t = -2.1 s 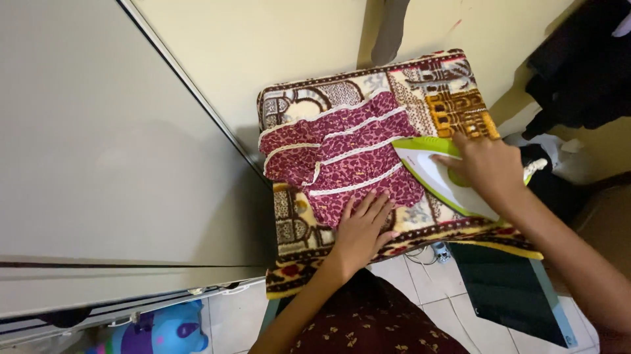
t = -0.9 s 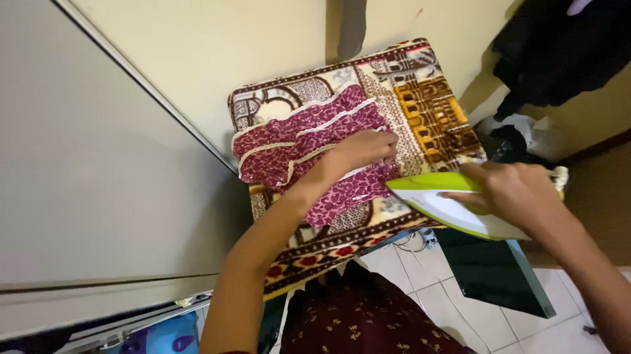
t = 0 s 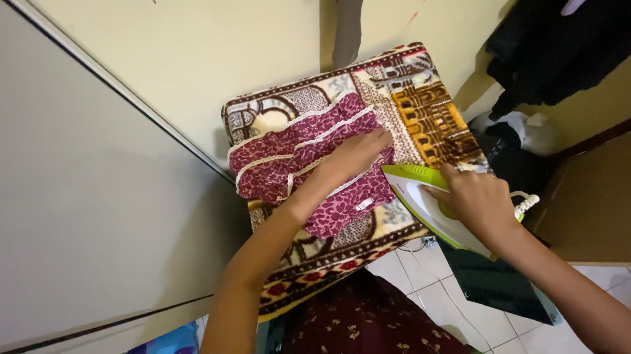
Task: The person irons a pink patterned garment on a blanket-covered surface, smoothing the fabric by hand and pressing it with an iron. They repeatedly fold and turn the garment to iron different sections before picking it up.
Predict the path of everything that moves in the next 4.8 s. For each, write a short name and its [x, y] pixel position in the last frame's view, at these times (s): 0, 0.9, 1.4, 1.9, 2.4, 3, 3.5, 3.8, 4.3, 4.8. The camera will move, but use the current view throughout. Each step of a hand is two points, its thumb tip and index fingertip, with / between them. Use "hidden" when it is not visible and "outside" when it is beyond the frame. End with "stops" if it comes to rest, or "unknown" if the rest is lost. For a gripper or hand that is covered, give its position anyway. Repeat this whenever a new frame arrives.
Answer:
green and white iron: [442, 205] [482, 168] [440, 135] [448, 137] [448, 137] [438, 137] [431, 137] [364, 173] [366, 179] [384, 179]
left hand: [374, 151]/[390, 144] [400, 200]/[396, 195] [371, 161]/[386, 150] [389, 174]/[387, 164] [395, 195]/[390, 165] [394, 198]/[391, 174] [322, 204]/[316, 199] [317, 218]/[297, 224] [314, 230]/[301, 233] [308, 237]/[297, 229]
right hand: [423, 190]/[448, 179] [463, 149]/[484, 128] [420, 117]/[428, 96] [399, 192]/[412, 185] [407, 195]/[414, 188] [424, 109]/[442, 85] [404, 128]/[435, 113] [342, 182]/[358, 155] [345, 195]/[351, 163] [363, 196]/[364, 161]

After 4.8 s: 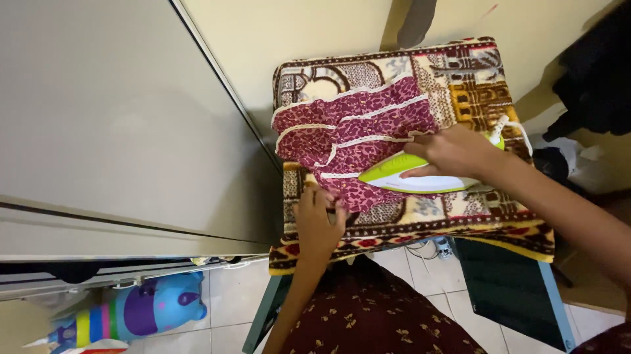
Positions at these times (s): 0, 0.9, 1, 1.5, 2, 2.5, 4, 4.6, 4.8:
green and white iron: [428, 169] [410, 167] [403, 165] [382, 165] [400, 158] [401, 157] [458, 166] [466, 163] [493, 168]
left hand: [340, 208]/[331, 197] [335, 212]/[326, 209] [336, 211]/[327, 210] [337, 212]/[327, 215] [337, 211]/[323, 212] [328, 155]/[327, 153] [305, 152]/[300, 145] [378, 176]/[357, 146] [377, 176]/[358, 146]
right hand: [407, 178]/[412, 146] [396, 184]/[391, 148] [385, 184]/[386, 151] [360, 181]/[370, 147] [383, 174]/[384, 138] [380, 175]/[376, 136] [426, 160]/[441, 133] [429, 154]/[449, 129] [457, 152]/[484, 129]

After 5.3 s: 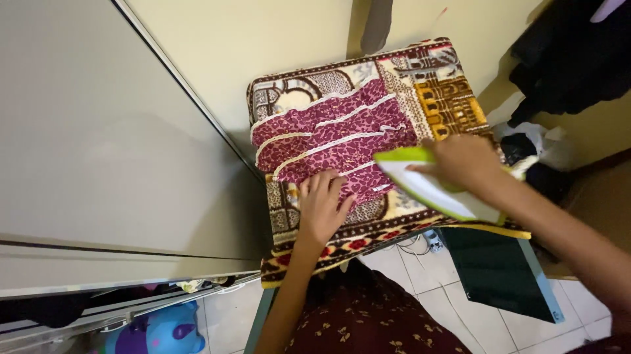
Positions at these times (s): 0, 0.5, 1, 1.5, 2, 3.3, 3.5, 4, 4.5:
green and white iron: [444, 179] [444, 172] [384, 182] [372, 188] [398, 194] [439, 165] [467, 162] [485, 88] [463, 122]
left hand: [356, 197]/[343, 176] [330, 223]/[327, 215] [321, 230]/[318, 224] [310, 232]/[307, 227] [286, 154]/[289, 148] [358, 173]/[329, 150] [360, 175]/[332, 151] [360, 174]/[336, 148] [355, 154]/[352, 141]
right hand: [409, 170]/[427, 147] [411, 171]/[422, 141] [362, 196]/[363, 166] [350, 206]/[348, 173] [379, 217]/[367, 188] [403, 161]/[418, 137] [429, 155]/[443, 128] [445, 80]/[472, 66] [429, 118]/[451, 95]

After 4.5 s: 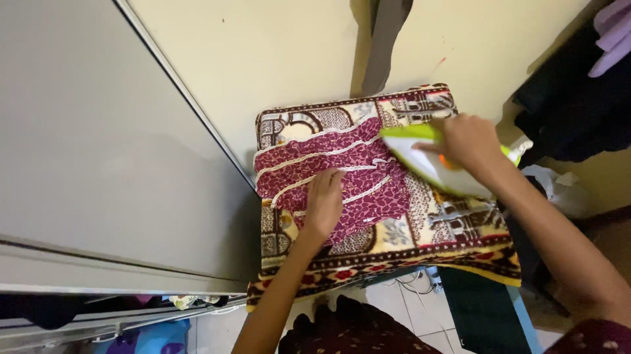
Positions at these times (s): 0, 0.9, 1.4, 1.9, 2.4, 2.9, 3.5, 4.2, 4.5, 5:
green and white iron: [446, 157] [435, 205] [433, 205] [414, 181] [407, 175] [408, 173] [452, 192] [491, 208] [450, 192] [413, 188]
left hand: [343, 182]/[342, 170] [374, 148]/[373, 149] [373, 166]/[366, 159] [359, 154]/[362, 148] [352, 150]/[343, 139] [354, 162]/[342, 142] [355, 165]/[357, 138] [401, 205]/[404, 202] [363, 164]/[359, 162] [346, 156]/[350, 160]
right hand: [413, 152]/[435, 131] [404, 198]/[427, 182] [404, 199]/[426, 180] [388, 183]/[403, 163] [383, 177]/[390, 149] [383, 169]/[405, 151] [427, 179]/[458, 167] [464, 189]/[495, 181] [421, 182]/[450, 171] [385, 182]/[411, 169]

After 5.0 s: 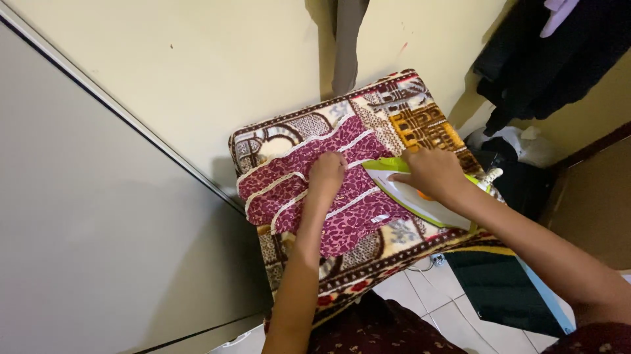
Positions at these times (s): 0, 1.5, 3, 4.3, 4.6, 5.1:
green and white iron: [422, 189] [437, 182] [417, 117] [417, 117] [417, 117] [411, 109]
pink patterned garment with white lace trim: [327, 184] [327, 185] [343, 186] [361, 209] [357, 207] [351, 205]
left hand: [339, 162]/[344, 165] [361, 184]/[352, 160] [357, 266]/[347, 249] [276, 200]/[271, 189] [353, 220]/[325, 191] [345, 216]/[319, 187]
right hand: [388, 183]/[411, 164] [403, 168]/[430, 153] [422, 211]/[413, 203] [329, 148]/[320, 132] [333, 174]/[325, 155] [393, 131]/[398, 113]

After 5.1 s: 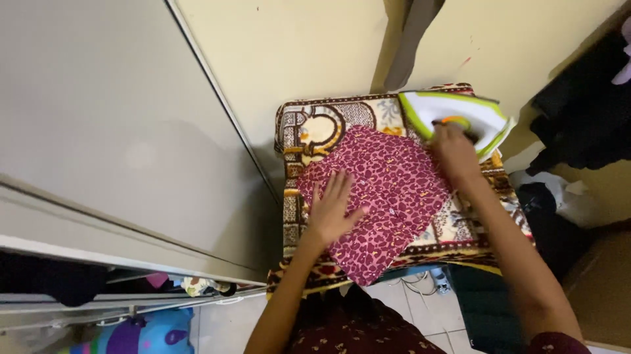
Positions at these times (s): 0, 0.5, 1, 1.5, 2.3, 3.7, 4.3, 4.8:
green and white iron: [456, 123] [409, 151] [393, 156] [431, 162] [418, 184] [382, 213] [378, 222] [380, 230]
left hand: [366, 205]/[349, 173] [309, 168]/[298, 170] [308, 167]/[299, 169] [306, 168]/[299, 171] [300, 165]/[295, 166] [323, 231]/[311, 229] [346, 270]/[323, 262] [349, 289]/[341, 270]
right hand: [431, 141]/[441, 125] [395, 148]/[408, 121] [375, 153]/[392, 134] [413, 153]/[435, 140] [405, 176]/[421, 155] [370, 217]/[378, 190] [377, 226]/[375, 196] [385, 232]/[366, 205]

